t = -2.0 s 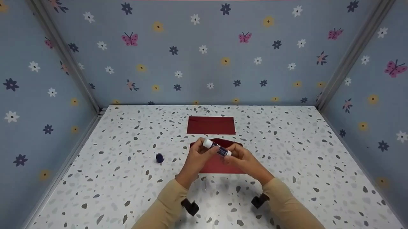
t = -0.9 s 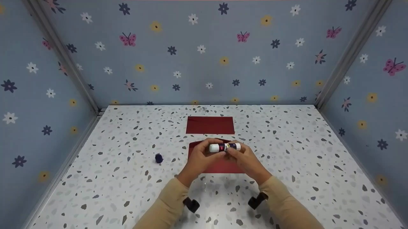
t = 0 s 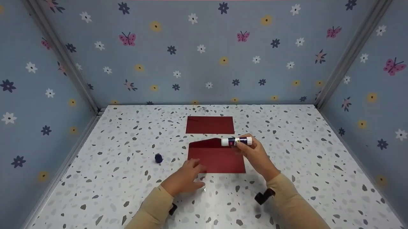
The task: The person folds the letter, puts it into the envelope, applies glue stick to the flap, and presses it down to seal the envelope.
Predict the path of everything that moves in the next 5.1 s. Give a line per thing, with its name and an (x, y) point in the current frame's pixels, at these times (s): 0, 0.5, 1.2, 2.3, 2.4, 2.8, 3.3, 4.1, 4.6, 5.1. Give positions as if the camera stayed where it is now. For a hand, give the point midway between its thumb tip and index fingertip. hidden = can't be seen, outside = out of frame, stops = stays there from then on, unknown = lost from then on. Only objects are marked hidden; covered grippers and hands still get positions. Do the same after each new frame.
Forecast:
white and navy glue stick: (237, 141) (243, 138) (244, 144) (237, 146) (237, 146) (229, 146) (223, 148) (217, 150) (213, 149) (208, 148)
right hand: (233, 139) (238, 134) (238, 141) (231, 144) (231, 144) (223, 146) (217, 147) (211, 148) (207, 148) (203, 147)

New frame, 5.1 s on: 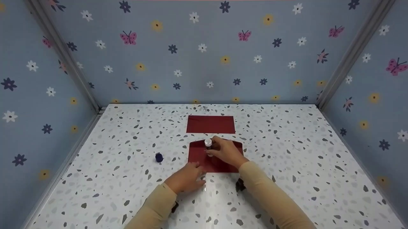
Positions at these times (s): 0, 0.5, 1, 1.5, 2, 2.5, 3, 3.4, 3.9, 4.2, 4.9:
white and navy glue stick: (208, 148) (204, 146) (197, 147) (191, 146) (189, 145) (193, 141) (193, 145) (198, 146) (205, 146) (209, 147) (216, 150)
right hand: (203, 146) (198, 145) (192, 145) (184, 144) (182, 142) (187, 138) (186, 140) (192, 142) (199, 142) (202, 143) (210, 147)

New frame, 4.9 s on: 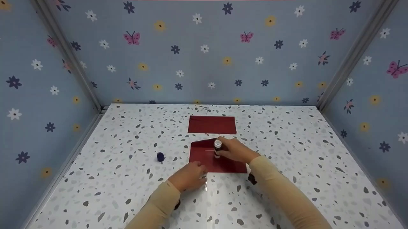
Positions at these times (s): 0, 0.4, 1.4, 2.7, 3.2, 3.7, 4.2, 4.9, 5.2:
white and navy glue stick: (217, 149) (221, 150) (232, 146) (252, 142) (251, 140) (242, 141) (223, 144) (216, 144) (215, 146)
left hand: (201, 173) (201, 173) (201, 172) (201, 173) (202, 171) (207, 155) (215, 139) (211, 137) (210, 141)
right hand: (211, 147) (215, 147) (227, 144) (244, 140) (246, 138) (239, 140) (224, 144) (217, 152) (214, 156)

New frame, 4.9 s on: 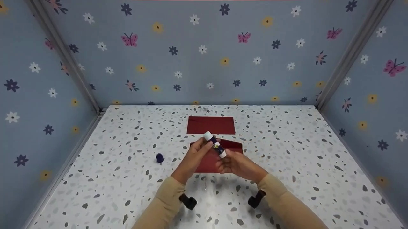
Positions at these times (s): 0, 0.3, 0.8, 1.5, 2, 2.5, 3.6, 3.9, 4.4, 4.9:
white and navy glue stick: (215, 144) (214, 147) (212, 147) (211, 147) (213, 150) (213, 152) (214, 152) (213, 154) (210, 157) (211, 157)
navy glue stick cap: (160, 158) (160, 158) (160, 158) (160, 158) (160, 158) hidden (163, 156) (173, 152) (195, 151) (198, 153)
left hand: (209, 137) (209, 142) (207, 141) (206, 142) (208, 146) (177, 145) (163, 153) (175, 151) (195, 150) (199, 151)
right hand: (216, 153) (213, 156) (210, 155) (209, 151) (208, 151) (209, 153) (210, 154) (209, 154) (206, 158) (207, 158)

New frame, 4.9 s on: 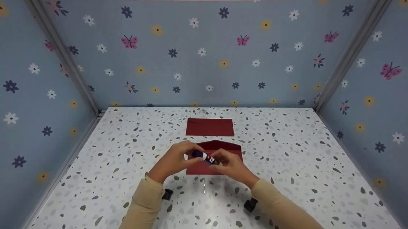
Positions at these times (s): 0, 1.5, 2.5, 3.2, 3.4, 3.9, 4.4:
white and navy glue stick: (210, 159) (211, 162) (266, 148) (279, 148) stops
navy glue stick cap: (198, 155) (208, 156) (269, 141) (282, 142) stops
left hand: (198, 153) (201, 153) (189, 159) (183, 159) (183, 159) (183, 156) (188, 152)
right hand: (206, 160) (207, 161) (259, 146) (272, 147) (273, 145) (276, 133) (257, 135)

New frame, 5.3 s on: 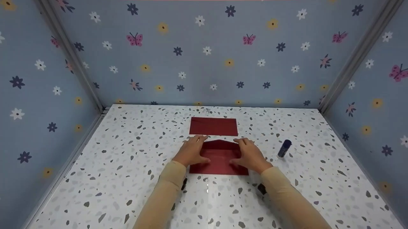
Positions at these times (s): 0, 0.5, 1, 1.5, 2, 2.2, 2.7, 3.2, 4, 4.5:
left hand: (205, 145) (206, 149) (206, 154) (206, 154) (207, 157) (208, 157) (210, 160) (211, 159) (210, 159) (207, 158)
right hand: (227, 147) (226, 149) (224, 154) (225, 158) (224, 158) (224, 158) (217, 161) (217, 159) (219, 159) (226, 157)

